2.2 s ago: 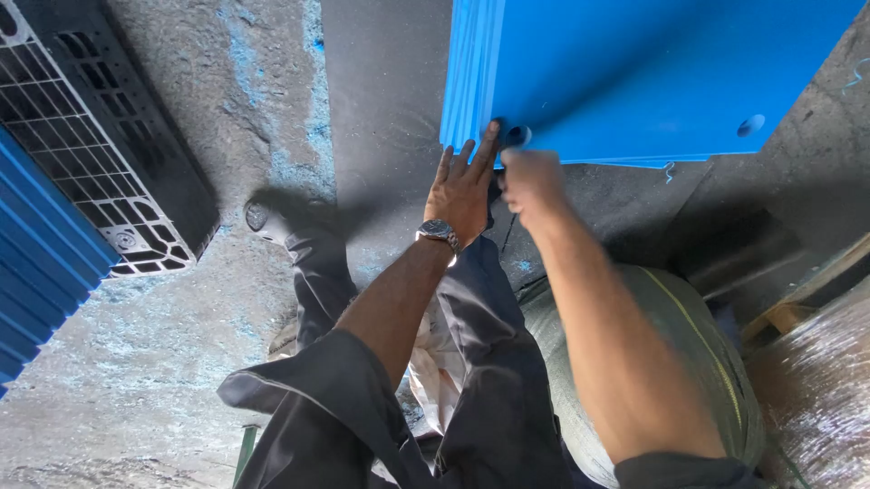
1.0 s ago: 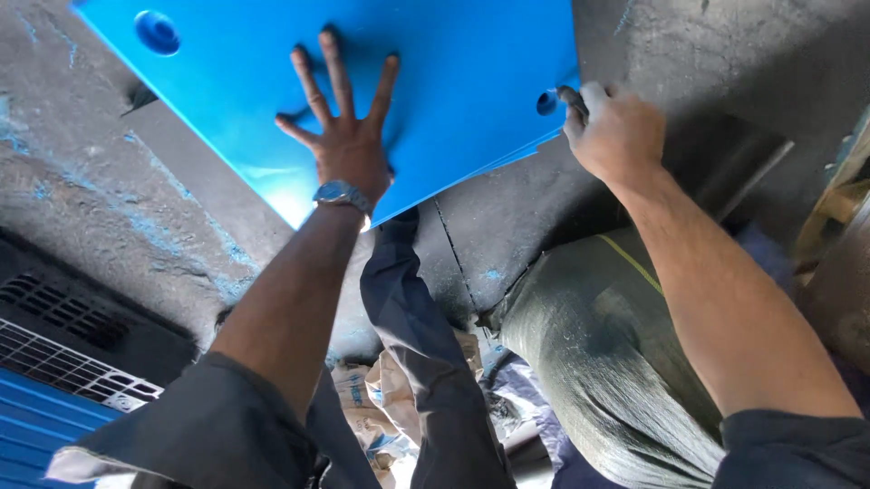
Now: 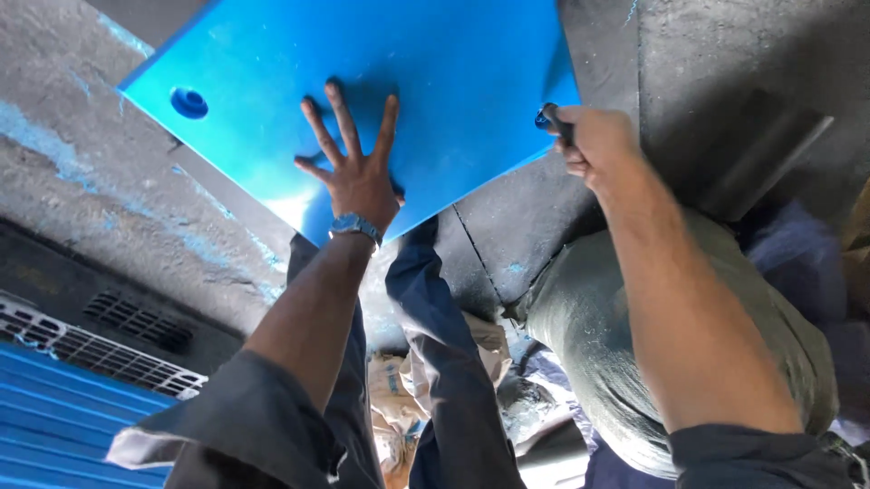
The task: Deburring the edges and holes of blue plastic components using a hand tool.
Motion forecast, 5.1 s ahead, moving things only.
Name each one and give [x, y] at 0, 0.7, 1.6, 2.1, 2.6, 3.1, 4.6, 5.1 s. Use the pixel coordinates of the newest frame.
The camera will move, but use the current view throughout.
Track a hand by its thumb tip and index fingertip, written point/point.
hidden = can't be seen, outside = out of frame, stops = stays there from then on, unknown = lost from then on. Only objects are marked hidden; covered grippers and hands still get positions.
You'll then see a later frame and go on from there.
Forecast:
hand deburring tool: [559, 126] outside outside outside [245, 140] [187, 128] hidden [200, 162]
left hand: [388, 181]/[395, 96] [346, 133]/outside [339, 141]/[245, 1] [337, 145]/[241, 5] [284, 187]/[145, 148] [285, 198]/[239, 192] [289, 199]/[239, 192] [293, 209]/[243, 197]
right hand: [564, 116]/[552, 129] outside outside outside [236, 150]/[246, 131] [191, 141]/[195, 116] outside [194, 173]/[222, 166]

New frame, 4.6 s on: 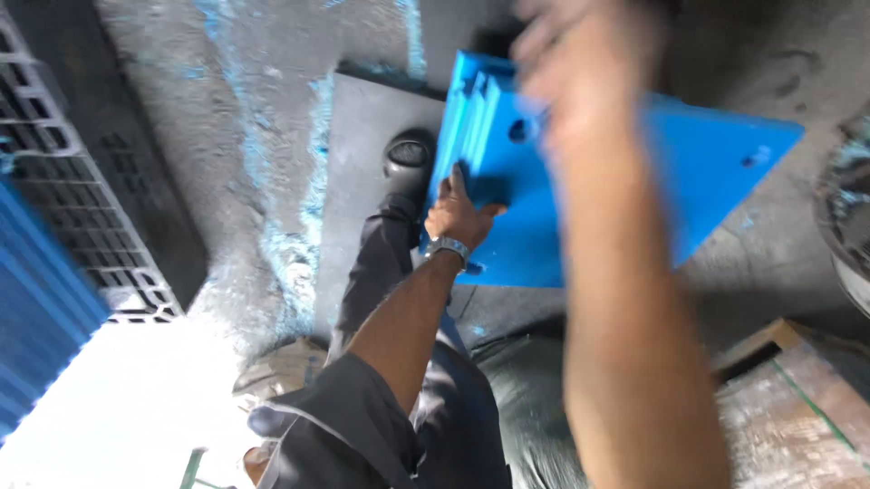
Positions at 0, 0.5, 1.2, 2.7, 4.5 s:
hand deburring tool: hidden [537, 161] [527, 165] [477, 351] [312, 448]
blue plastic plate with four holes: [605, 197] [605, 197] [605, 197] [538, 245] [58, 472]
left hand: [502, 206]/[446, 157] [497, 214]/[442, 162] [500, 209]/[446, 157] [442, 253]/[413, 222] outside
right hand: outside/[538, 17] [534, 168]/[546, 176] [522, 171]/[531, 187] [482, 333]/[479, 334] [312, 476]/[315, 438]

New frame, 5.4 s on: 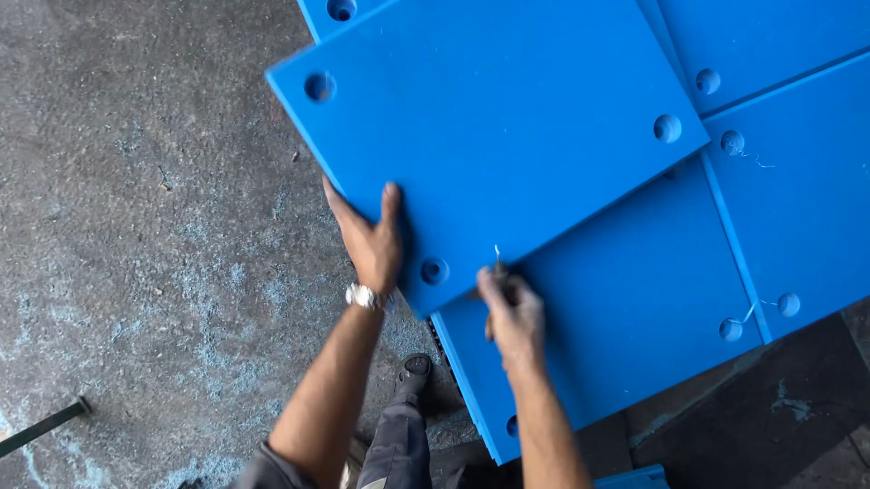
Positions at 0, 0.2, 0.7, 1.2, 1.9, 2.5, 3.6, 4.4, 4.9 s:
hand deburring tool: [503, 278] [587, 210] [594, 170] [590, 164] [466, 137] [492, 388] [686, 474] [652, 475] outside
blue plastic plate with four holes: [489, 122] [513, 95] [529, 67] [528, 68] [360, 84] [345, 37] hidden hidden hidden
left hand: [400, 190]/[322, 174] [391, 134]/[324, 114] [408, 89]/[340, 72] [405, 83]/[328, 57] [246, 95]/[164, 79] [385, 292]/[377, 249] [599, 471]/[589, 457] outside/[621, 477] [652, 486]/[662, 473]
right hand: [484, 275]/[484, 285] [561, 197]/[562, 212] [570, 155]/[568, 176] [571, 148]/[564, 166] [449, 124]/[443, 145] [481, 388]/[478, 401] [684, 478]/[687, 482] [653, 470]/[651, 476] outside

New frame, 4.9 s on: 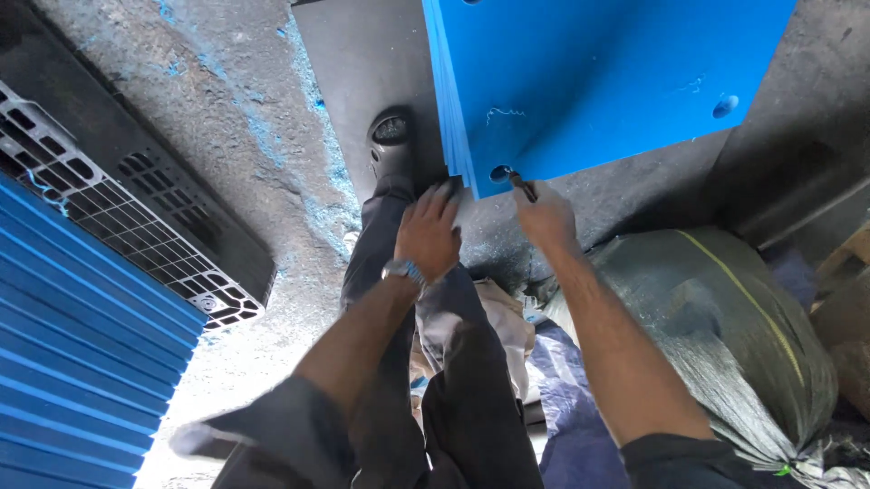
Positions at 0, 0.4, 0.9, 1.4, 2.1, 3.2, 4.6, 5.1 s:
hand deburring tool: [523, 189] [511, 195] [516, 187] [601, 206] [751, 104] [747, 118] outside outside
left hand: [458, 232]/[456, 196] [470, 154]/[503, 124] [467, 156]/[506, 124] [486, 151]/[505, 113] [569, 108]/outside [554, 95]/outside [534, 60]/outside [540, 59]/outside
right hand: [520, 188]/[524, 197] [506, 190]/[508, 205] [521, 175]/[504, 173] [613, 194]/[597, 208] [749, 110]/[765, 100] [751, 100]/[729, 114] outside outside

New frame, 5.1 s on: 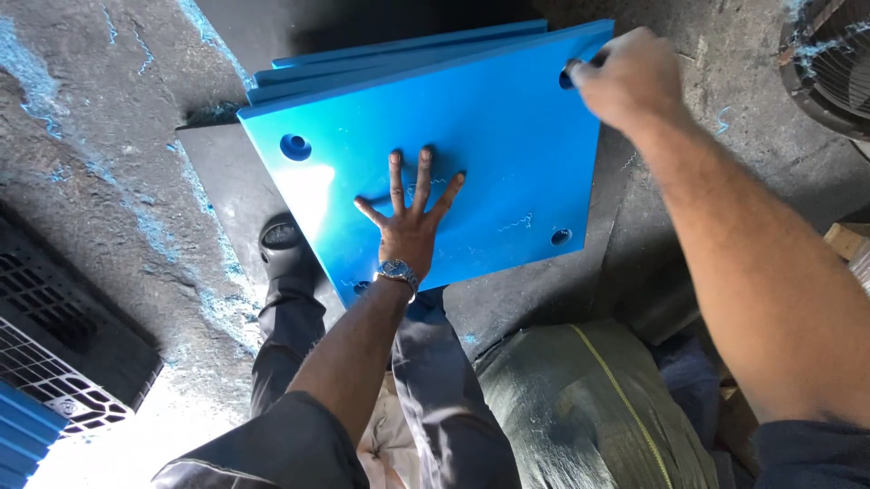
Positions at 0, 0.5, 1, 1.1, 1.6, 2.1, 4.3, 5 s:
hand deburring tool: [590, 62] [494, 162] [348, 150] [350, 146] [357, 170] [367, 151] hidden outside
blue plastic plate with four holes: [438, 163] [438, 163] [438, 163] [438, 163] [438, 163] [438, 163] outside outside
left hand: [406, 220]/[461, 177] [398, 234]/[443, 187] [357, 252]/[370, 211] [362, 251]/[372, 210] [359, 252]/[373, 207] [358, 247]/[372, 208] outside outside
right hand: [574, 71]/[589, 89] [483, 162]/[498, 172] [352, 161]/[364, 145] [351, 151]/[360, 133] [345, 171]/[376, 190] [356, 138]/[354, 153] unknown

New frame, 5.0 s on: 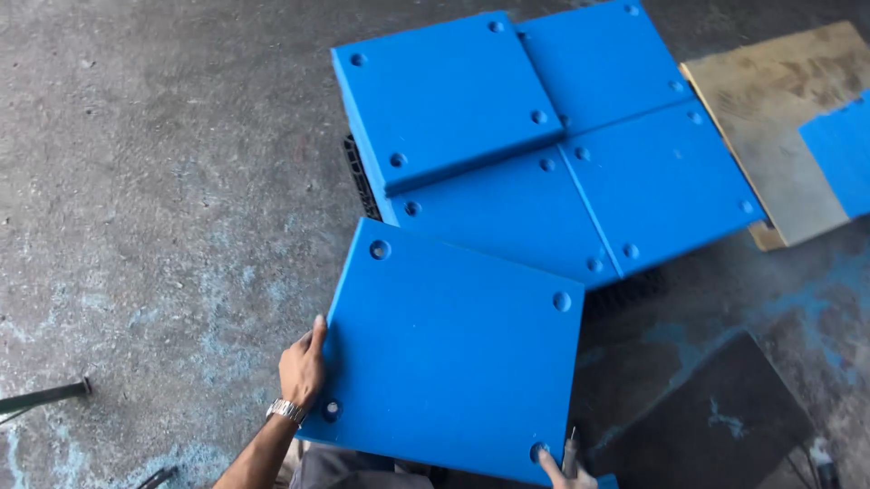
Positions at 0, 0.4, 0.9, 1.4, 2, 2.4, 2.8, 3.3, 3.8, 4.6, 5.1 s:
hand deburring tool: [571, 455] [519, 324] [548, 207] [581, 190] [595, 188] [599, 197] [591, 188] [596, 179] [601, 170] hidden hidden
blue plastic plate with four holes: [446, 353] [390, 268] [437, 189] [480, 166] [506, 168] [509, 169] [501, 157] [507, 153] [511, 151] [489, 131] [494, 103]
left hand: [324, 326]/[325, 340] [267, 273]/[273, 290] [365, 213]/[359, 229] [418, 173]/[386, 175] [429, 164]/[395, 157] [421, 130]/[391, 117] [412, 85]/[403, 89] [406, 82]/[405, 92] [399, 106]/[400, 118] [403, 109]/[405, 118] [419, 93]/[409, 88]
right hand: [552, 460]/[545, 445] [497, 324]/[515, 340] [533, 208]/[549, 212] [565, 193]/[581, 197] [584, 200]/[588, 197] [589, 210]/[593, 205] [580, 194]/[585, 198] [586, 187]/[591, 188] [589, 180]/[593, 181] unknown

